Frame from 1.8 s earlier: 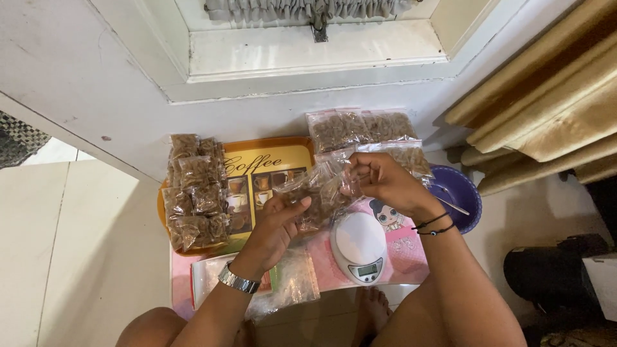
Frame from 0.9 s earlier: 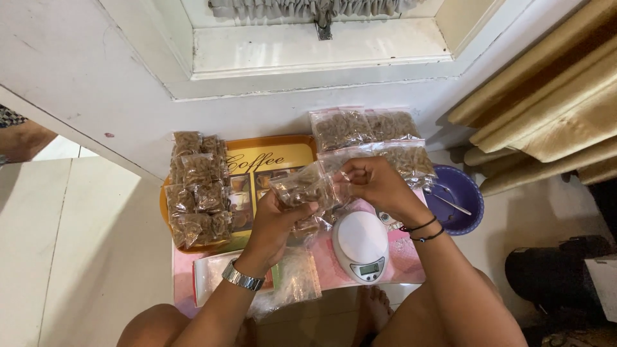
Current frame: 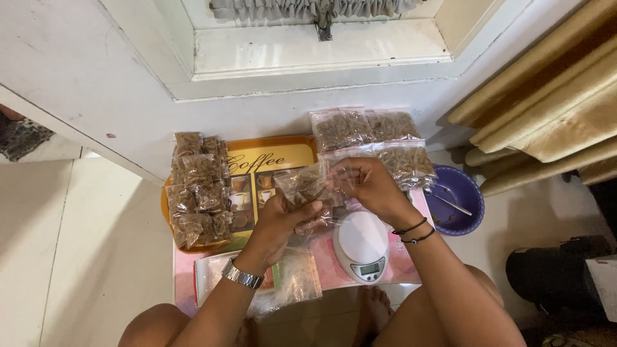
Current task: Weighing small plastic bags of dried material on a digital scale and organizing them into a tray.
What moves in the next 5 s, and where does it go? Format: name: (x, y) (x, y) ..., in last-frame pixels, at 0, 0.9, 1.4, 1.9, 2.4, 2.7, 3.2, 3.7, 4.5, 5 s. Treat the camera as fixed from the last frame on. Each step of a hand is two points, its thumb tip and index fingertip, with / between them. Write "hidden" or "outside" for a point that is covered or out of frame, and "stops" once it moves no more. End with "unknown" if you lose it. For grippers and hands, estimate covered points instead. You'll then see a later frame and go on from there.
clear zip bag of brown dried material: (308, 195) (310, 196) (306, 196) (303, 191) (250, 167) (210, 158) (197, 154) (221, 159) (276, 182) (291, 181)
left hand: (323, 206)/(317, 194) (322, 202)/(315, 210) (324, 203)/(316, 202) (309, 197)/(307, 198) (260, 163)/(250, 179) (195, 150)/(204, 160) (179, 150)/(188, 164) (204, 154)/(211, 164) (263, 170)/(247, 192) (276, 173)/(261, 195)
right hand: (331, 185)/(327, 170) (326, 196)/(325, 183) (321, 188)/(321, 180) (327, 169)/(323, 161) (335, 166)/(327, 157) (298, 193)/(288, 186) (234, 226)/(233, 224) (247, 223)/(247, 198) (313, 218)/(316, 214) (325, 223)/(328, 211)

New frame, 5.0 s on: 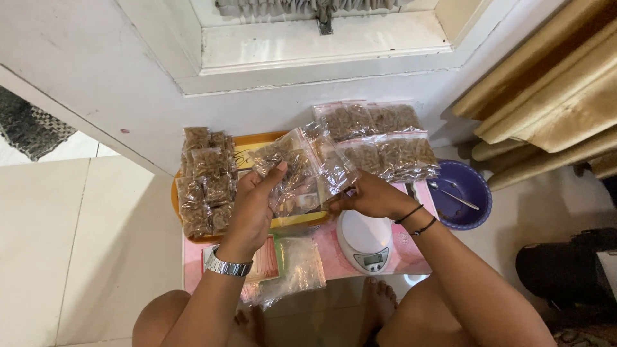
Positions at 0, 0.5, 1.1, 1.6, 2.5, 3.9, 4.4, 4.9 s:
clear zip bag of brown dried material: (294, 171) (306, 171) (307, 172) (312, 172) (315, 174) (309, 173) (304, 172) (309, 172)
small packet of brown dried material: hidden (344, 208) (348, 208) (367, 218) (369, 219) (362, 225) (366, 227) (380, 145)
left hand: (280, 162)/(265, 184) (301, 158)/(283, 178) (302, 156)/(280, 178) (310, 157)/(287, 178) (307, 166)/(286, 182) (305, 161)/(283, 179) (304, 156)/(281, 178) (305, 163)/(283, 182)
right hand: (328, 212)/(331, 202) (342, 205)/(348, 203) (337, 212)/(343, 208) (362, 233)/(359, 218) (372, 227)/(365, 212) (372, 223)/(364, 212) (375, 228)/(368, 221) (392, 147)/(388, 128)

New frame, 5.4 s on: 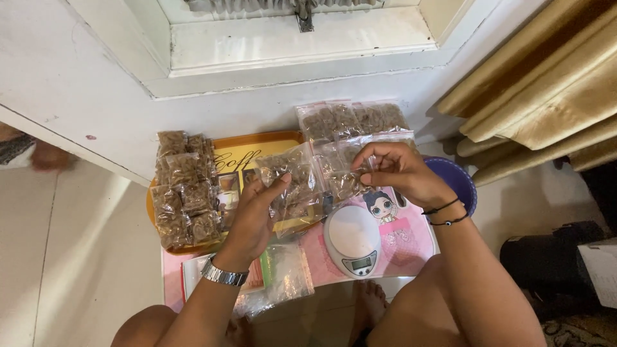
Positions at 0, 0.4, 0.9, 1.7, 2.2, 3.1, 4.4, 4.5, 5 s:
clear zip bag of brown dried material: (292, 183) (311, 190) (316, 187) (314, 190) (309, 186) (309, 190) (285, 169) (287, 170) (310, 186)
left hand: (287, 172)/(269, 187) (308, 179)/(298, 194) (303, 179)/(293, 192) (321, 205)/(309, 190) (327, 206)/(311, 188) (308, 205)/(302, 193) (304, 181)/(285, 166) (311, 184)/(293, 166) (311, 185)/(309, 172)
right hand: (361, 178)/(355, 167) (358, 189)/(349, 168) (346, 183)/(341, 168) (333, 191)/(332, 179) (332, 183)/(328, 176) (333, 192)/(329, 183) (319, 214)/(317, 198) (304, 190)/(309, 200) (327, 178)/(332, 167)

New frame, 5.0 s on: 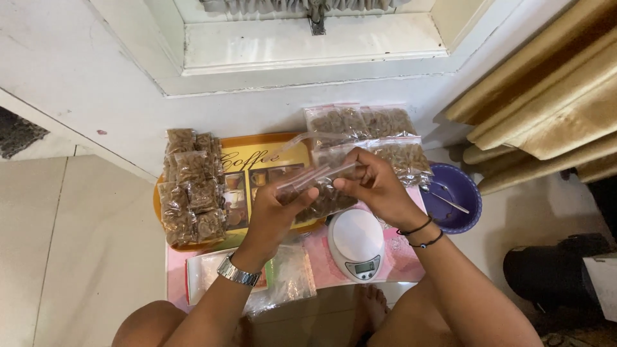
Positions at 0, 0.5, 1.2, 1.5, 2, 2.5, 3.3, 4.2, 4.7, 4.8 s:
clear zip bag of brown dried material: (316, 189) (312, 189) (315, 186) (313, 185) (323, 199) (325, 200) (327, 191) (313, 184) (320, 191) (324, 190)
left hand: (318, 188)/(316, 175) (313, 184)/(308, 172) (318, 199)/(312, 187) (323, 192)/(319, 184) (317, 197)/(299, 212) (291, 173)/(298, 166) (293, 184)/(295, 168) (313, 189)/(312, 179) (313, 191)/(314, 190) (322, 195)/(318, 194)
right hand: (334, 181)/(338, 170) (326, 193)/(323, 177) (334, 186)/(343, 183) (333, 185)/(341, 185) (341, 173)/(332, 170) (354, 168)/(339, 160) (361, 172)/(353, 159) (332, 193)/(322, 173) (344, 192)/(340, 153) (347, 191)/(345, 155)

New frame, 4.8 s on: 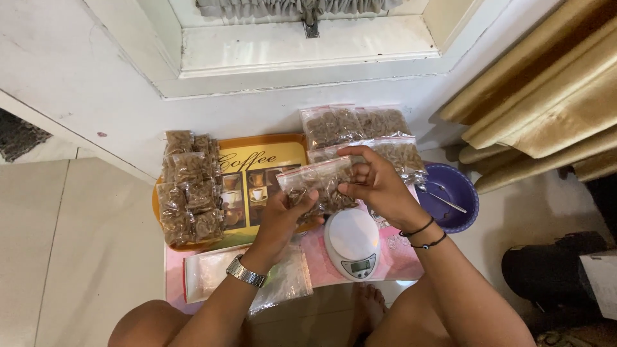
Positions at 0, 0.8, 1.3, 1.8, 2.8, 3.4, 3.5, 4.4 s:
clear zip bag of brown dried material: (318, 188) (339, 204) (349, 222) (355, 231) (352, 228) (367, 198) (370, 181) (374, 120)
left hand: (316, 193)/(313, 193) (343, 221)/(332, 205) (350, 236)/(338, 235) (334, 222)/(315, 216) (335, 239)/(325, 232) (349, 215)/(332, 212) (352, 198)/(331, 183) (356, 121)/(356, 104)
right hand: (342, 189)/(339, 154) (356, 220)/(359, 176) (368, 228)/(366, 196) (378, 217)/(387, 194) (370, 228)/(366, 202) (384, 192)/(417, 184) (391, 170)/(391, 162) (393, 128)/(398, 117)

